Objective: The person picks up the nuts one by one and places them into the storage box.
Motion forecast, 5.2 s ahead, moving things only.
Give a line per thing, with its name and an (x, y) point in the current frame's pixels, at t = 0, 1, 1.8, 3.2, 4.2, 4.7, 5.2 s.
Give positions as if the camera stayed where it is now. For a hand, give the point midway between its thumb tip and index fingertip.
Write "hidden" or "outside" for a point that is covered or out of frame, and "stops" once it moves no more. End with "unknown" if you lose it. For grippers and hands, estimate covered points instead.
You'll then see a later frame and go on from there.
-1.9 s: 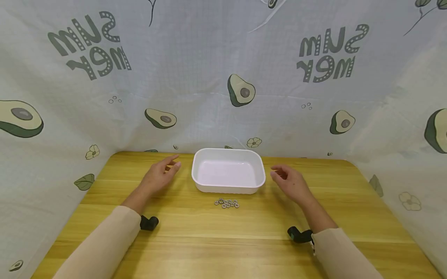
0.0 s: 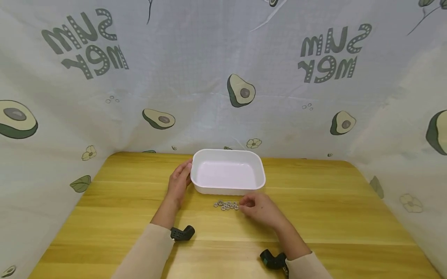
small silver hex nut: (236, 208) (235, 207) (235, 207) (241, 180) (228, 170) (224, 169) hidden
right hand: (247, 209) (243, 212) (242, 212) (250, 184) (236, 172) (233, 172) (233, 168)

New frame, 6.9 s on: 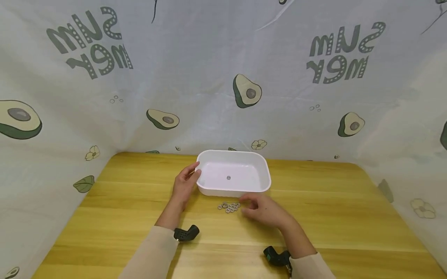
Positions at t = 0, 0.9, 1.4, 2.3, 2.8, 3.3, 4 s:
small silver hex nut: (237, 205) (240, 209) (237, 204) (240, 210) (243, 204) (248, 197) (251, 195)
right hand: (247, 209) (248, 213) (246, 209) (249, 214) (252, 208) (257, 201) (259, 200)

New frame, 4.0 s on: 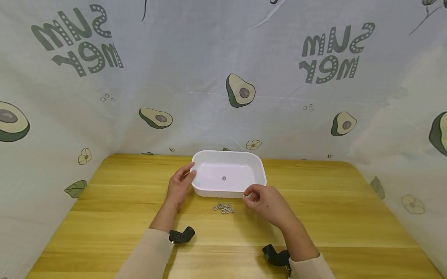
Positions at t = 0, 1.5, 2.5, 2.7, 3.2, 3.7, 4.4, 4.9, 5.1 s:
small silver hex nut: (244, 196) (233, 179) (227, 172) stops
right hand: (253, 201) (243, 183) (236, 174) (235, 172) (236, 168) (238, 177) (238, 205) (240, 213) (240, 215)

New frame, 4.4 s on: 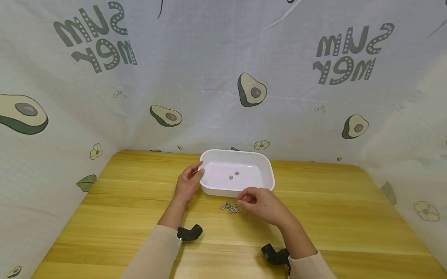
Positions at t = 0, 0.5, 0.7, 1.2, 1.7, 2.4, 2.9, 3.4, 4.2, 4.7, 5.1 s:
small silver hex nut: (239, 211) (239, 211) (238, 210) (238, 210) (237, 207) (242, 194) (241, 182) (236, 173) (236, 166) (232, 171) (232, 171)
right hand: (246, 204) (248, 212) (247, 214) (248, 215) (247, 215) (251, 199) (251, 186) (246, 177) (246, 169) (245, 171) (244, 174)

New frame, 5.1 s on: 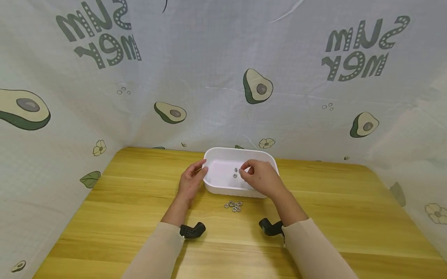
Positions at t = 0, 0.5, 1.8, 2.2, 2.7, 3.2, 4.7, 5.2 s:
small silver hex nut: (238, 209) (238, 209) (238, 209) (239, 209) (239, 209) (240, 208) (239, 206) (244, 197)
right hand: (249, 173) (244, 189) (245, 212) (246, 213) (248, 215) (249, 217) (249, 211) (254, 202)

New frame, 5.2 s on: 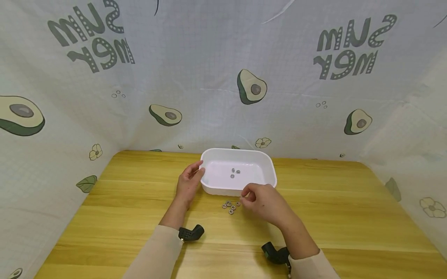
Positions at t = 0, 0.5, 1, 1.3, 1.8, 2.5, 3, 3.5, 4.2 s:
small silver hex nut: (241, 197) (245, 191) (244, 185) (242, 177) (237, 172) stops
right hand: (250, 202) (254, 195) (254, 189) (253, 180) (248, 174) (253, 170) (257, 191) (247, 207) (248, 214)

